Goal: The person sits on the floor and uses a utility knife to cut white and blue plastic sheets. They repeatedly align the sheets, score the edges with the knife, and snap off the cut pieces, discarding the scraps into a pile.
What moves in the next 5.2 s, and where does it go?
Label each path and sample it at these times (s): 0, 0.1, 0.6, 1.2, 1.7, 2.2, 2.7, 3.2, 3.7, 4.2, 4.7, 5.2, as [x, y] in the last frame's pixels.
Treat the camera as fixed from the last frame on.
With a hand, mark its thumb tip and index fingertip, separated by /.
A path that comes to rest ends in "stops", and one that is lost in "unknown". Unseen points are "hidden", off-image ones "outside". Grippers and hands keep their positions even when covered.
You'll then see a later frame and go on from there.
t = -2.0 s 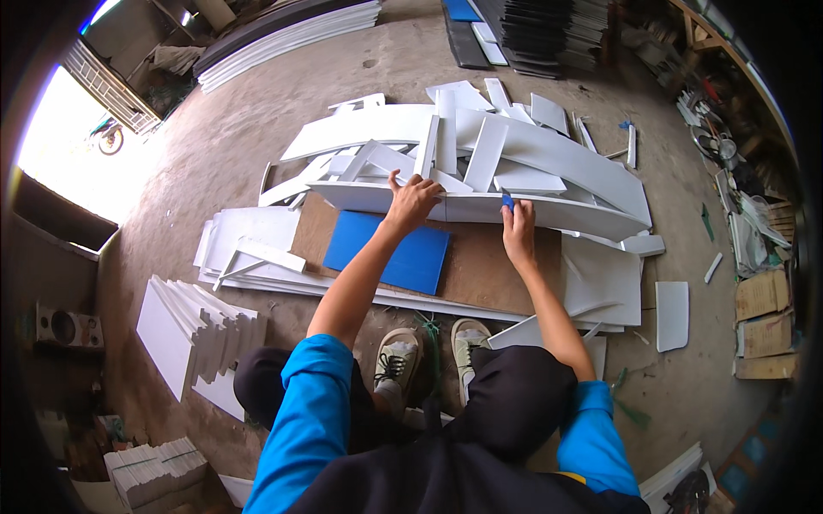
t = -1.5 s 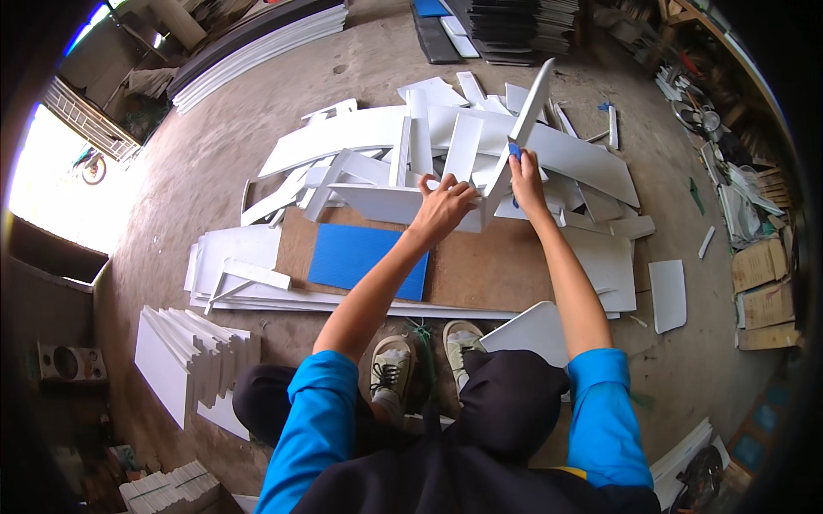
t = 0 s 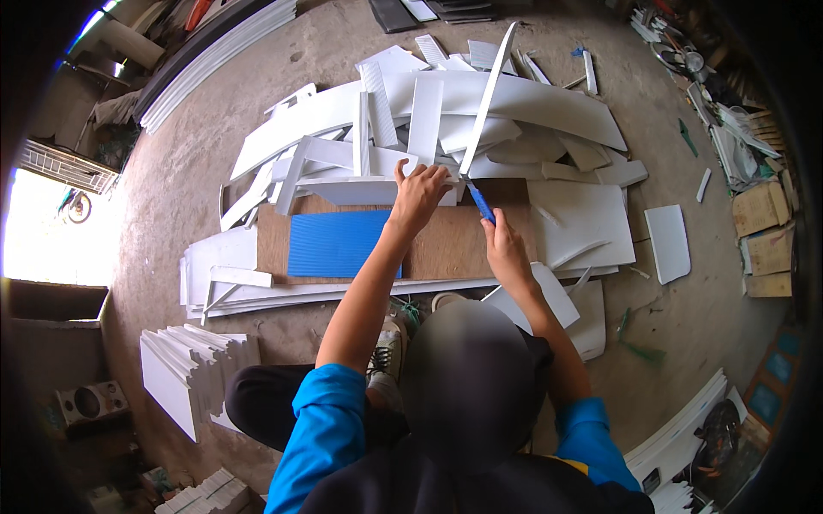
blue utility knife: [480, 202] [479, 199] [472, 197] [448, 184] [445, 182] [447, 182] [453, 188] [442, 184] [442, 190] [440, 194] [447, 200] [467, 204]
white rectangular panel: [377, 191] [378, 191] [367, 198] [352, 200] [354, 201] [352, 201] [351, 202] [354, 204] [355, 200] [354, 202] [357, 202] [345, 205]
long white panel: [489, 100] [488, 100] [485, 102] [497, 113] [500, 115] [499, 114] [498, 116] [502, 117] [501, 118] [500, 118] [521, 158] [521, 158]
left hand: [447, 188]/[445, 177] [448, 187]/[444, 179] [435, 187]/[435, 179] [422, 180]/[420, 172] [424, 181]/[419, 175] [422, 178]/[417, 170] [421, 178]/[416, 171] [420, 182]/[419, 172] [421, 181]/[421, 173] [423, 185]/[421, 173] [428, 181]/[425, 170] [412, 182]/[413, 171]
right hand: [485, 222]/[490, 217] [482, 219]/[488, 216] [478, 211]/[485, 212] [453, 195]/[461, 203] [449, 194]/[460, 200] [451, 194]/[460, 199] [453, 201]/[466, 207] [442, 195]/[454, 200] [443, 199]/[452, 201] [441, 202]/[448, 203] [448, 204]/[455, 199] [469, 213]/[480, 217]

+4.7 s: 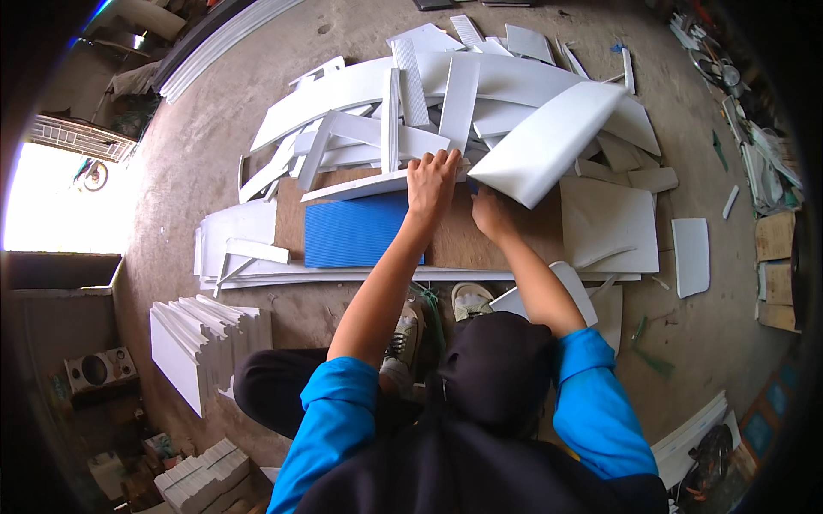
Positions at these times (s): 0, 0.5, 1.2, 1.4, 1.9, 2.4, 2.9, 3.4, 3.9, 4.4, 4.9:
blue utility knife: [473, 188] [494, 195] [358, 65] [339, 72] [398, 78] [403, 78] [414, 87] [461, 160] [469, 214] stops
white rectangular panel: [379, 185] [366, 189] [319, 162] [325, 163] [340, 168] [345, 174] [344, 175] [361, 175] [351, 163] [397, 140] [419, 147]
left hand: [455, 168]/[453, 156] [439, 168]/[440, 157] [264, 166]/[254, 149] [277, 164]/[269, 147] [287, 164]/[278, 147] [293, 164]/[287, 146] [292, 167]/[285, 148] [272, 172]/[272, 169] [311, 113]/[293, 109] [314, 229]/[290, 231] [329, 233]/[304, 237]
right hand: [473, 192]/[481, 187] [495, 203]/[505, 208] [371, 77]/[381, 53] [362, 97]/[379, 70] [406, 89]/[418, 76] [405, 99]/[418, 81] [412, 98]/[423, 90] [465, 177]/[478, 163] [390, 102]/[391, 77] [475, 116]/[480, 117] [497, 147]/[501, 153]

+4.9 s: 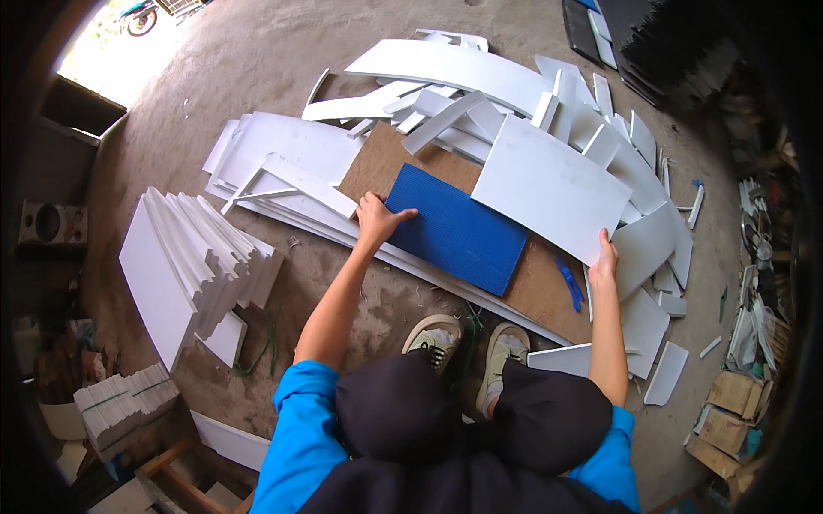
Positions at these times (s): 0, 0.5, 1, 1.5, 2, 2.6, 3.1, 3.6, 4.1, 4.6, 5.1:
blue rectangular board: [455, 230] [327, 161] [536, 192] [491, 206] [493, 204] [491, 204] [490, 207] [490, 207] [478, 227] [483, 217] [515, 175]
white rectangular panel: [553, 188] [487, 197] [493, 170] [493, 170] [493, 170] [493, 170] [493, 170] [492, 171] [474, 205] [489, 186] [567, 138]
left hand: [413, 210]/[379, 197] [269, 160]/[254, 151] [453, 171]/[451, 149] [412, 199]/[407, 182] [411, 200]/[408, 181] [415, 201]/[411, 182] [413, 193]/[406, 180] [407, 191]/[404, 173] [392, 214]/[389, 192] [397, 196]/[390, 172] [422, 158]/[420, 135]
right hand: [603, 227]/[597, 230] [542, 218]/[541, 217] [605, 209]/[591, 196] [543, 249]/[560, 221] [547, 237]/[558, 212] [553, 239]/[566, 215] [553, 228]/[569, 211] [558, 227]/[572, 204] [546, 247]/[554, 225] [544, 246]/[556, 229] [555, 250]/[563, 228]

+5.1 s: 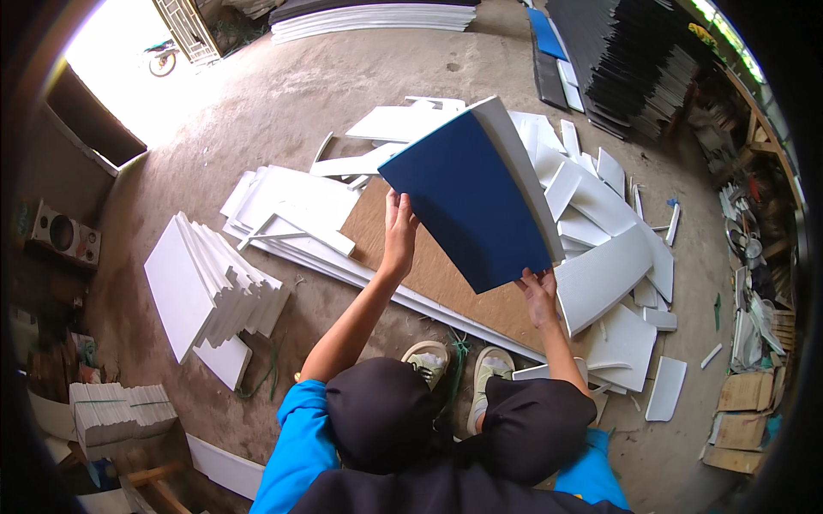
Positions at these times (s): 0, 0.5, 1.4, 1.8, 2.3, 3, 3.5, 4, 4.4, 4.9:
blue rectangular board: [469, 200] [482, 235] [480, 243] [477, 242] [478, 241] [478, 256] [465, 259] [437, 250] [444, 247] [480, 264]
white rectangular panel: [521, 173] [534, 239] [507, 218] [503, 215] [504, 213] [522, 263] [506, 236] [476, 248] [483, 246] [519, 249]
narrow white strip: [504, 173] [504, 173] [504, 173] [504, 173] [504, 173] [504, 173] [504, 173] [504, 173] [505, 175] [520, 193]
left hand: [403, 196]/[403, 181] [440, 218]/[442, 201] [443, 229]/[429, 197] [438, 230]/[423, 199] [438, 233]/[427, 204] [438, 292]/[430, 267] [433, 294]/[424, 274] [408, 292]/[397, 273] [416, 287]/[403, 268] [439, 288]/[432, 264]
right hand: [524, 270]/[531, 253] [535, 253]/[550, 222] [521, 245]/[536, 225] [518, 244]/[535, 223] [518, 243]/[537, 222] [524, 232]/[543, 220] [488, 270]/[503, 244] [504, 232]/[516, 222] [512, 229]/[535, 206] [504, 278]/[521, 253]

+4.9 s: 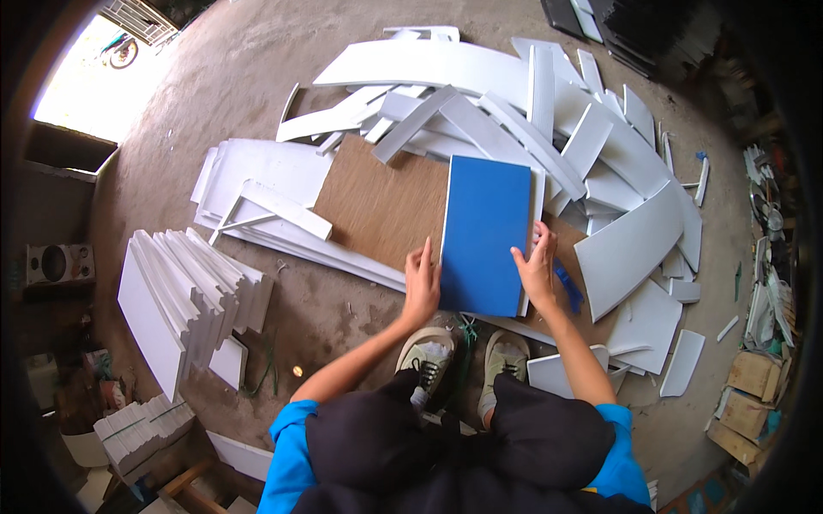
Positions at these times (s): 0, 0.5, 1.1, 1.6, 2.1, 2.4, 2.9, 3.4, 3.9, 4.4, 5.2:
blue utility knife: [566, 283] [566, 283] [566, 283] [566, 283] [566, 283] [566, 283] [566, 283] [566, 283] [566, 283] [563, 275] [622, 384]
blue rectangular board: [486, 235] [486, 237] [486, 235] [487, 234] [487, 235] [488, 234] [462, 223] [458, 219] [455, 229] [456, 248] [460, 249]
white rectangular panel: [535, 216] [539, 209] [538, 210] [539, 208] [540, 207] [540, 207] [510, 194] [506, 189] [501, 195] [502, 240] [510, 251]
left hand: [438, 267]/[426, 239] [448, 260]/[445, 225] [450, 261]/[445, 221] [451, 262]/[446, 222] [452, 262]/[446, 222] [453, 250]/[441, 224] [436, 239]/[417, 214] [483, 301]/[482, 250] [484, 178]/[464, 147] [478, 199]/[461, 160] [550, 247]/[525, 201]
right hand: [516, 249]/[537, 220] [514, 255]/[532, 225] [514, 252]/[534, 222] [515, 253]/[533, 221] [516, 252]/[533, 222] [516, 250]/[532, 220] [493, 231]/[504, 195] [491, 231]/[503, 197] [488, 240]/[500, 206] [541, 265]/[550, 242] [600, 322]/[653, 279]

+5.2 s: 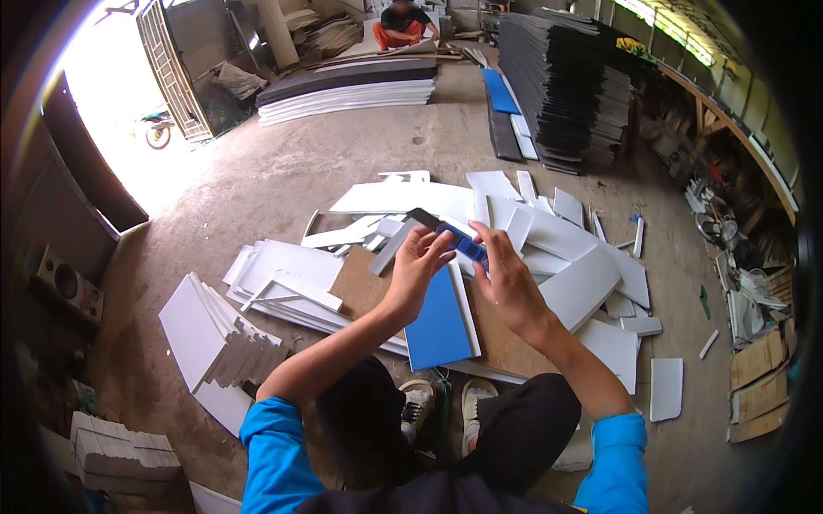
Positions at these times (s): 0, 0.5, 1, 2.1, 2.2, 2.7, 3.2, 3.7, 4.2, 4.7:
blue utility knife: [458, 240] [446, 257] [454, 259] [461, 267] [457, 266] [451, 265] [471, 331] [460, 265] [450, 263] [475, 346]
left hand: [442, 234]/[438, 231] [451, 253]/[447, 260] [448, 246]/[446, 251] [446, 323]/[444, 280] [446, 326]/[445, 281] stops
right hand: [480, 267]/[476, 225] [458, 269]/[465, 289] [464, 270]/[460, 277] [463, 280]/[472, 274] [458, 281]/[468, 272] [452, 280]/[459, 276] [471, 338]/[474, 336] [460, 279]/[464, 278] [446, 274]/[453, 272] [475, 356]/[479, 359]

